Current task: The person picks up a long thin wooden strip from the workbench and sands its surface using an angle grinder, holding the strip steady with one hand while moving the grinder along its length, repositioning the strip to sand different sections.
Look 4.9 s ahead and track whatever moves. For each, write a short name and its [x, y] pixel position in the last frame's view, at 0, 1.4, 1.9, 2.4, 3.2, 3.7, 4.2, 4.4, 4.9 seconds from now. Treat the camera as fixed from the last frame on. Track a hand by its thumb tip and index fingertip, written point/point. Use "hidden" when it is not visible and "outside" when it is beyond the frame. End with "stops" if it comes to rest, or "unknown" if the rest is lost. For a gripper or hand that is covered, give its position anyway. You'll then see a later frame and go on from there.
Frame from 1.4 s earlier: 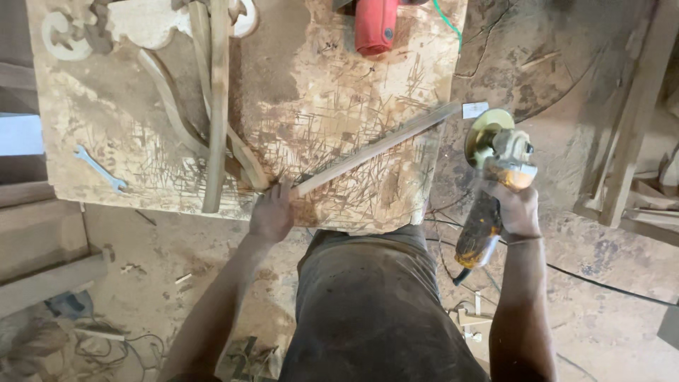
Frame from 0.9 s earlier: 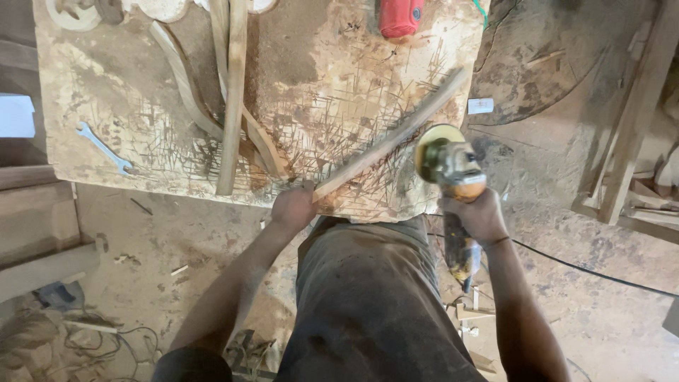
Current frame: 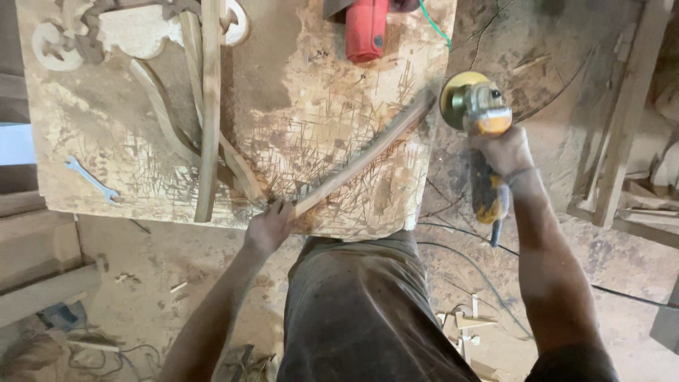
long thin wooden strip: [352, 170] [344, 180] [345, 184] [348, 180] [369, 170] [363, 172] [351, 175] [353, 169] [341, 175]
orange and black angle grinder: [484, 143] [456, 152] [466, 146] [452, 169] [378, 216] [482, 131] [406, 190] [465, 145] [387, 197]
left hand: [292, 222]/[286, 197] [299, 226]/[289, 214] [291, 232]/[288, 219] [291, 228]/[286, 216] [301, 223]/[296, 219] [304, 229]/[292, 215] [296, 227]/[286, 215] [296, 224]/[284, 214] [289, 228]/[282, 212]
right hand: [471, 142]/[476, 135] [425, 158]/[434, 141] [441, 155]/[449, 147] [431, 175]/[440, 158] [370, 232]/[383, 213] [456, 141]/[467, 133] [395, 203]/[409, 178] [439, 148]/[446, 138] [382, 212]/[397, 181]

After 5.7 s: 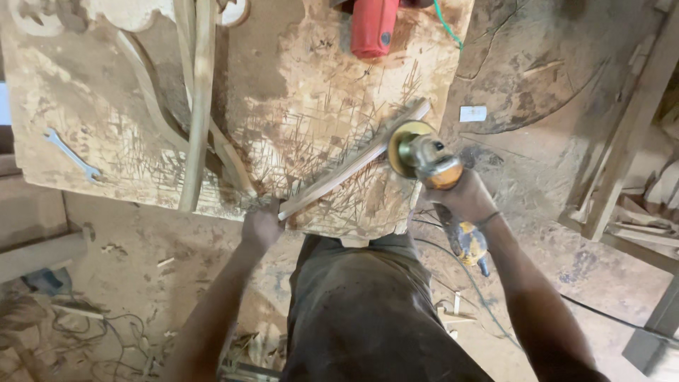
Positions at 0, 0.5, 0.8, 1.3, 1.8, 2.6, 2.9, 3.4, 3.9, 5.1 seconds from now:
long thin wooden strip: [347, 170] [361, 168] [361, 166] [362, 169] [364, 166] [350, 168] [350, 165] [350, 167] [351, 158] [337, 157]
orange and black angle grinder: [446, 189] [392, 207] [449, 176] [422, 187] [368, 218] [363, 218] [472, 154] [383, 208] [480, 145] [369, 197]
right hand: [429, 196]/[437, 185] [382, 226]/[394, 198] [422, 182]/[436, 171] [401, 200]/[415, 187] [361, 231]/[376, 212] [355, 235]/[372, 208] [448, 158]/[458, 147] [382, 228]/[396, 206] [454, 147]/[465, 136] [366, 213]/[384, 188]

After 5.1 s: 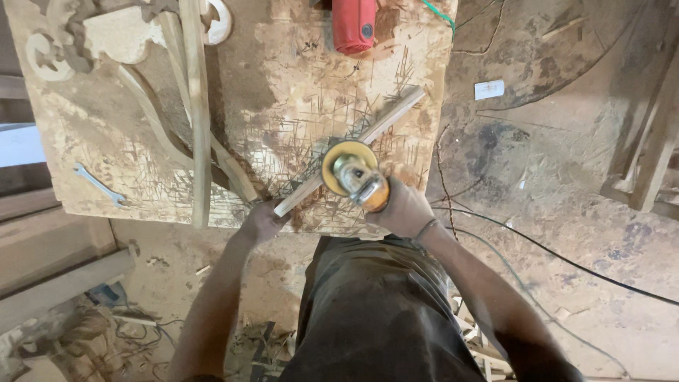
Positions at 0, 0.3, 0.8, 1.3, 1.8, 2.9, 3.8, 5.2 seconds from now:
long thin wooden strip: [342, 157] [341, 161] [345, 162] [344, 163] [350, 157] [357, 159] [374, 161] [374, 157]
orange and black angle grinder: [373, 195] [439, 157] [408, 180] [431, 168] [484, 157] [466, 150] [459, 205] [405, 198]
left hand: [293, 214]/[294, 204] [292, 214]/[290, 205] [293, 212]/[293, 201] [290, 216]/[290, 205] [292, 215]/[290, 200] [301, 209]/[298, 197] [304, 211]/[295, 203] [313, 212]/[308, 202]
right hand: [371, 212]/[388, 185] [418, 168]/[438, 154] [392, 196]/[412, 177] [418, 183]/[434, 167] [466, 159]/[473, 145] [448, 154]/[459, 146] [445, 210]/[451, 197] [390, 211]/[404, 192]

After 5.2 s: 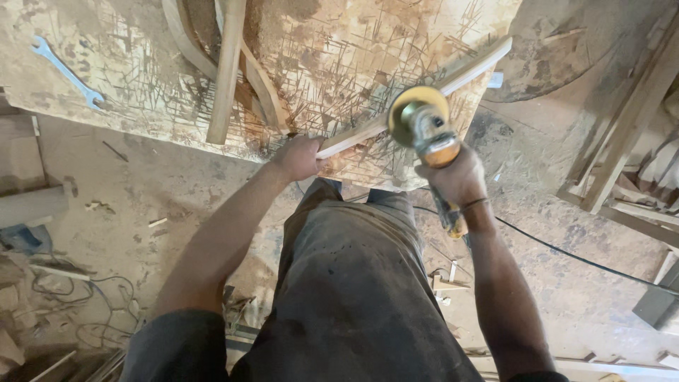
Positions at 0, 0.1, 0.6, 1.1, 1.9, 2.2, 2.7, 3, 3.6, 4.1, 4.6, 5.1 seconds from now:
long thin wooden strip: [403, 112] [401, 112] [402, 109] [411, 116] [413, 112] [410, 114] [404, 116] [398, 116] [371, 119] [361, 121] [371, 114] [376, 118]
orange and black angle grinder: [437, 157] [456, 145] [435, 154] [425, 172] [436, 170] [509, 133] [441, 165] [559, 103] [551, 180] [562, 199] [564, 184] [519, 176]
left hand: [327, 163]/[321, 151] [326, 161]/[322, 149] [325, 162]/[321, 149] [330, 160]/[323, 155] [337, 163]/[325, 151] [330, 163]/[324, 151] [322, 166]/[318, 154] [317, 169]/[311, 156] [326, 151]/[314, 136] [410, 109]/[408, 89] [320, 144]/[307, 130] [296, 166]/[297, 141]
right hand: [420, 168]/[434, 152] [433, 155]/[448, 142] [421, 169]/[437, 150] [416, 191]/[429, 171] [425, 187]/[436, 167] [482, 133]/[495, 128] [427, 180]/[443, 157] [538, 103]/[545, 97] [555, 171]/[553, 161] [569, 194]/[566, 185] [565, 181]/[565, 168] [512, 175]/[514, 166]

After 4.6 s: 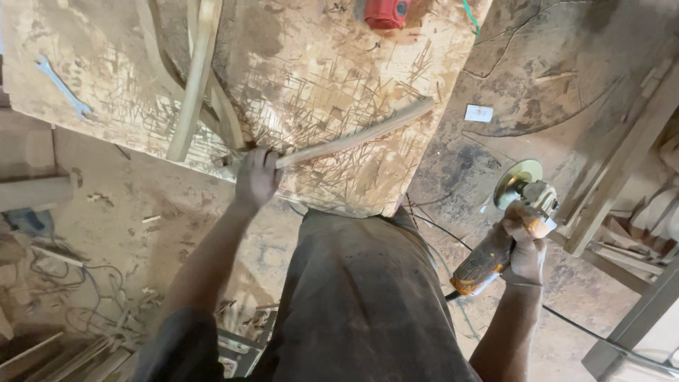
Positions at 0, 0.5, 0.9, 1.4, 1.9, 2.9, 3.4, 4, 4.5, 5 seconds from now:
long thin wooden strip: [339, 143] [340, 149] [342, 151] [344, 152] [326, 158] [315, 128] [339, 142] [329, 159] [325, 163] [331, 159]
orange and black angle grinder: [509, 228] [463, 217] [377, 201] [405, 183] [497, 181] [495, 221] [465, 225] [396, 198] [365, 191] [379, 175]
left hand: [289, 167]/[278, 153] [263, 186]/[267, 163] [265, 185]/[268, 182] [257, 188]/[260, 181] [286, 178]/[274, 158] [257, 147]/[261, 145] [281, 193]/[270, 179] [285, 208]/[272, 196] [273, 212]/[265, 204] [271, 210]/[263, 204]
right hand: [510, 225]/[512, 213] [456, 215]/[461, 207] [360, 212]/[371, 199] [388, 195]/[406, 183] [484, 174]/[495, 168] [496, 216]/[503, 202] [460, 223]/[466, 210] [380, 202]/[391, 192] [353, 204]/[370, 183] [365, 184]/[380, 169]

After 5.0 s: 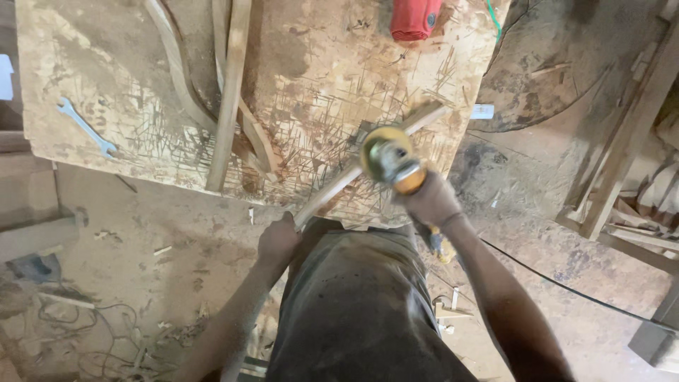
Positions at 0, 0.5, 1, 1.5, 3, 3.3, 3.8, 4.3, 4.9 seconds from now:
long thin wooden strip: [352, 172] [349, 177] [348, 177] [351, 171] [349, 170] [345, 170] [342, 169] [342, 170] [335, 172]
orange and black angle grinder: [410, 183] [431, 172] [432, 174] [462, 159] [403, 183] [411, 186] [422, 177] [449, 153] [375, 195]
left hand: [298, 229]/[289, 224] [301, 232]/[293, 227] [298, 230]/[292, 225] [299, 226]/[292, 221] [298, 223]/[291, 218] [293, 225]/[288, 220] [293, 228]/[284, 218] [291, 230]/[282, 220] [286, 230]/[273, 224]
right hand: [398, 194]/[410, 176] [419, 175]/[432, 162] [415, 180]/[427, 167] [438, 165]/[448, 158] [391, 197]/[403, 184] [399, 202]/[412, 184] [410, 191]/[424, 176] [431, 167]/[446, 154] [372, 216]/[387, 190]

